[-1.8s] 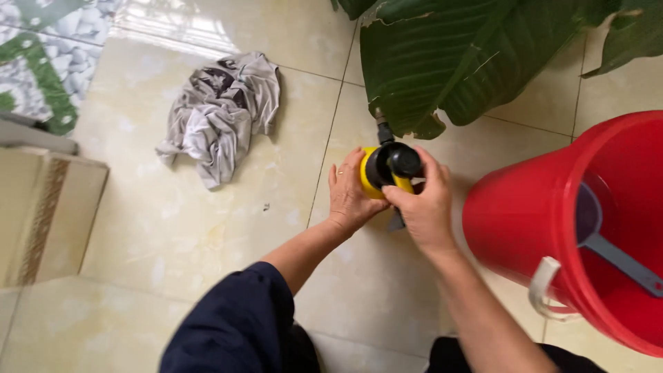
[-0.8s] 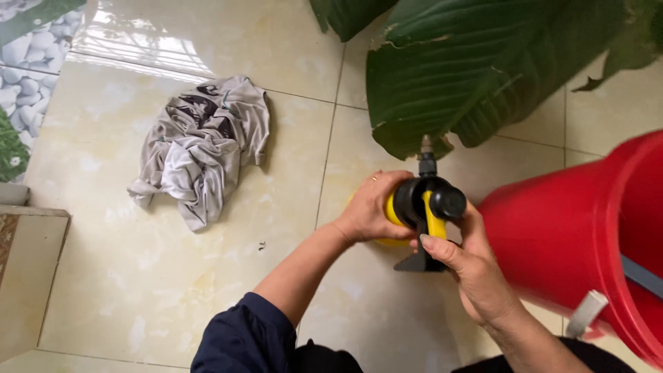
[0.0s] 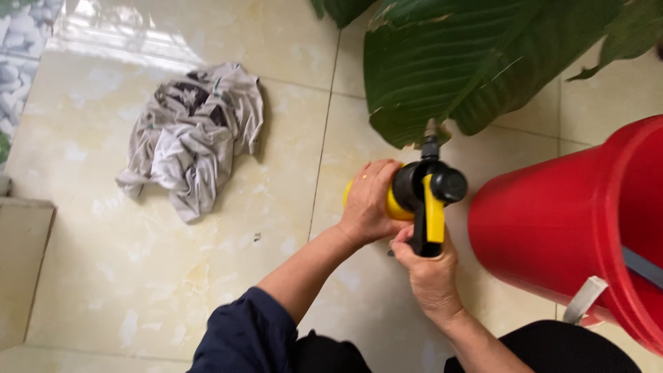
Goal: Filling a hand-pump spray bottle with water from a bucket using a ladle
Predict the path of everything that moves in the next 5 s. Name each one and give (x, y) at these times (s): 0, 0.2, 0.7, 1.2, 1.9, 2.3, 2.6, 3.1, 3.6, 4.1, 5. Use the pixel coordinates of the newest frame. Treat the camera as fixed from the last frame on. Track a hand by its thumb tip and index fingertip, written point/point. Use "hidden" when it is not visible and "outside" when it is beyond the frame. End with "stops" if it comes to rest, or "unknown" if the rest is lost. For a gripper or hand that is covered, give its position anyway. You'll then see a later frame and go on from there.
yellow spray bottle body: (381, 197) (380, 195) (378, 190) (399, 202) (392, 184) (398, 210) stops
blue plastic ladle: (640, 265) (640, 265) (640, 265) (640, 265) (640, 265) (640, 265) (640, 265) (597, 224) (648, 212) (610, 241) (606, 231)
left hand: (423, 223)/(398, 167) (413, 222)/(400, 166) (415, 211)/(402, 161) (414, 234)/(416, 173) (393, 239)/(385, 175) (397, 239)/(384, 178) (342, 210)/(316, 176) (449, 185)/(468, 145) (479, 185)/(492, 155) (523, 258)/(514, 244) (468, 203)/(477, 174)
right hand: (394, 243)/(406, 236) (390, 243)/(412, 229) (409, 245)/(439, 203) (489, 185)/(481, 159) (364, 245)/(368, 228) (522, 286)/(512, 256) outside (623, 268)/(631, 271) outside (640, 297)/(621, 292) (641, 289)/(619, 281)

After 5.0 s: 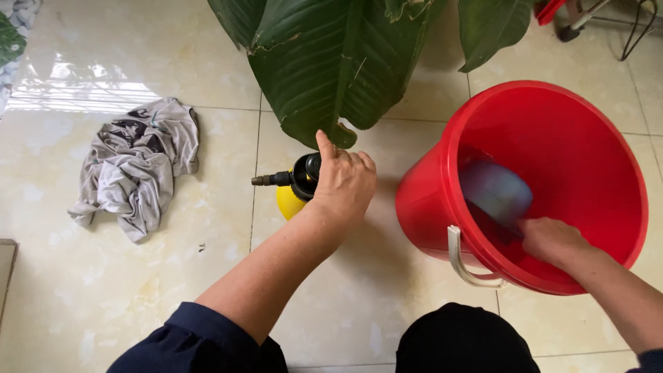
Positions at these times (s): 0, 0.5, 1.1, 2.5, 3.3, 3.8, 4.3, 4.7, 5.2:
yellow spray bottle body: (298, 201) (298, 201) (298, 201) (298, 201) (316, 200) (311, 192) stops
blue plastic ladle: (495, 194) (484, 188) (492, 195) (490, 185) (498, 212) stops
left hand: (351, 182)/(355, 157) (353, 184)/(358, 158) (353, 193)/(358, 167) (373, 252)/(383, 241) (335, 220)/(286, 188) (328, 217)/(287, 172) (337, 202)/(290, 168) (325, 215)/(286, 176) (291, 228)/(279, 214)
right hand: (531, 240)/(518, 237) (526, 239)/(496, 226) (513, 243)/(513, 239) (509, 232)/(505, 227) (374, 210)/(377, 143) (322, 223)/(342, 203) (370, 156)/(364, 131) (257, 126)/(272, 113) (277, 246)/(286, 229)

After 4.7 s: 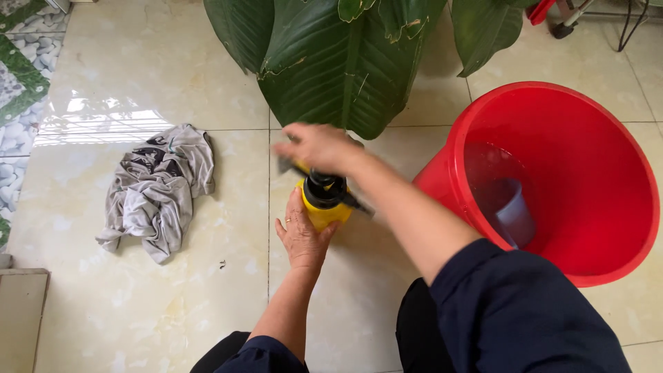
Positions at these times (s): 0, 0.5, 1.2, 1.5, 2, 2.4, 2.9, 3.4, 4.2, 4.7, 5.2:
black pump sprayer head with yellow trigger: (324, 183) (330, 180) (330, 182) (338, 159) (308, 169) (298, 169) (299, 166) (301, 167) (307, 167) (307, 166) (312, 168)
blue plastic ladle: (508, 212) (508, 212) (508, 212) (508, 212) (508, 212) (501, 202) (501, 201) (528, 170) (491, 208) (506, 168) (494, 207)
left hand: (337, 227)/(298, 192) (305, 241)/(292, 229) (305, 224)/(293, 197) (314, 202)/(298, 188) (312, 189)/(307, 187) (293, 191)/(305, 192) (296, 187)/(300, 178) (299, 188)/(304, 175) (306, 186)/(300, 179) (307, 184)/(302, 178) (311, 189)/(304, 181)
right hand: (271, 148)/(283, 135) (295, 260)/(303, 243) (363, 206)/(359, 180) (364, 198)/(377, 171) (338, 262)/(322, 216) (473, 221)/(495, 237) (532, 247)/(537, 250) (552, 216)/(575, 228) (517, 252)/(516, 250) (539, 217)/(545, 218) (521, 249)/(525, 249)

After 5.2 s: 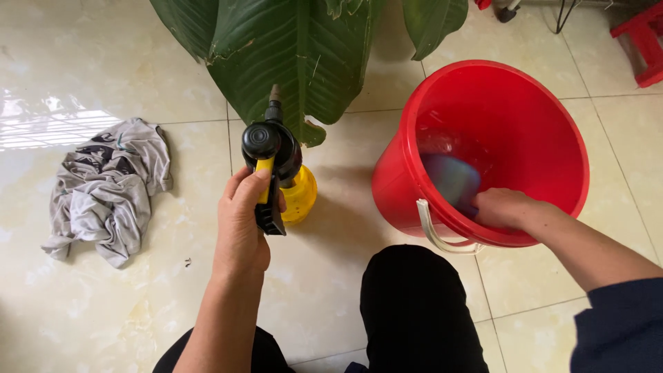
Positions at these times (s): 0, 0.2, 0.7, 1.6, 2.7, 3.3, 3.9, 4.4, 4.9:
black pump sprayer head with yellow trigger: (270, 152) (270, 152) (276, 152) (273, 153) (262, 149) (262, 150) (252, 149) stops
blue plastic ladle: (452, 182) (450, 178) (512, 134) (540, 115) (517, 120) (521, 126) (521, 131) stops
left hand: (266, 170)/(261, 164) (265, 173)/(268, 163) (271, 175)/(274, 165) (268, 175)/(267, 165) (253, 177)/(255, 156) (248, 178)/(259, 169) (233, 180)/(248, 170) (230, 178)/(241, 163) (231, 178)/(240, 172)
right hand: (475, 218)/(480, 218) (492, 216)/(489, 225) (549, 220)/(547, 189) (558, 202)/(558, 197) (536, 200)/(536, 197) (540, 193)/(538, 190) (548, 201)/(544, 204) (548, 202)/(542, 202) (548, 202)/(538, 191)

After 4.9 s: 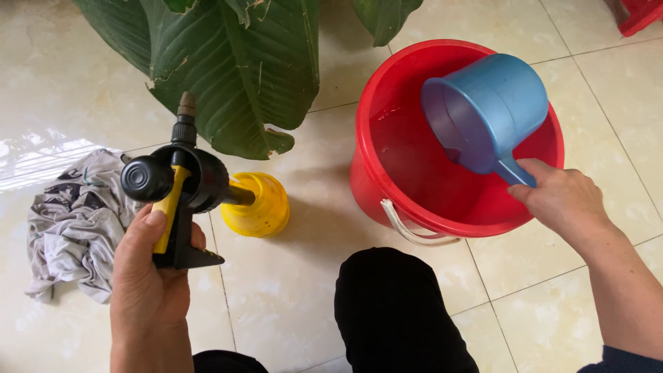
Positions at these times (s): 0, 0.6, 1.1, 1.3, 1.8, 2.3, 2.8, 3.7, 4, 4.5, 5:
black pump sprayer head with yellow trigger: (180, 180) (173, 181) (155, 184) (150, 184) (146, 184) (145, 186) (159, 186) (166, 183) (166, 184) (173, 182) (177, 182)
blue plastic ladle: (485, 114) (485, 114) (485, 114) (485, 114) (485, 113) (488, 111) (479, 119) (462, 127) stops
left hand: (158, 218)/(174, 207) (153, 219)/(172, 211) (132, 227)/(159, 204) (126, 228)/(155, 202) (120, 233)/(147, 200) (123, 231)/(151, 203) (137, 229)/(161, 207) (141, 229)/(160, 203) (143, 229)/(163, 201) (151, 227)/(165, 210) (154, 225)/(171, 206)
right hand: (519, 185)/(510, 174) (514, 184)/(515, 169) (515, 182)/(514, 169) (515, 183)/(514, 170) (514, 184)/(515, 168) (515, 179)/(515, 161) (521, 190)/(509, 177) (516, 184)/(494, 184) (513, 183)/(498, 186) (518, 184)/(504, 188) (515, 184)/(504, 184)

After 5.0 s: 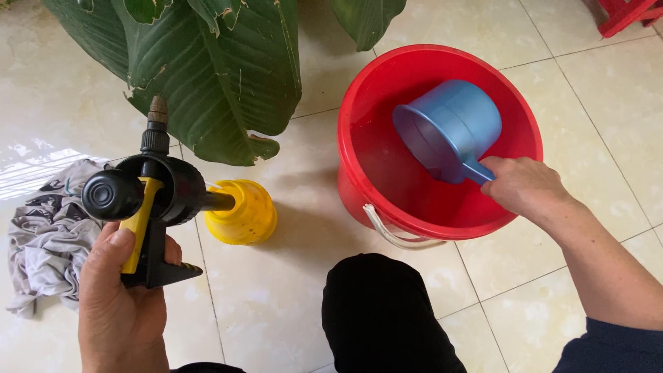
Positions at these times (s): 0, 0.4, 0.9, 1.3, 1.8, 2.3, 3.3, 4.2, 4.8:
black pump sprayer head with yellow trigger: (149, 192) (152, 190) (152, 190) (154, 191) (157, 191) (163, 191) (173, 195) stops
blue plastic ladle: (448, 132) (446, 133) (441, 136) (436, 143) (423, 155) (409, 162) (447, 133) (468, 137) (472, 130)
left hand: (124, 237)/(145, 216) (127, 237)/(147, 213) (128, 237)/(144, 215) (130, 235)/(150, 210) (135, 234)/(154, 204) (139, 234)/(162, 208) (148, 231)/(170, 215) (149, 233)/(168, 218) (150, 234)/(170, 211)
right hand: (496, 185)/(486, 185) (493, 185)/(483, 184) (485, 185)/(474, 178) (469, 187)/(472, 191) (454, 188)/(455, 190) (450, 172)/(453, 182) (498, 222)/(482, 205) (505, 221)/(497, 215) (512, 218)/(500, 209)

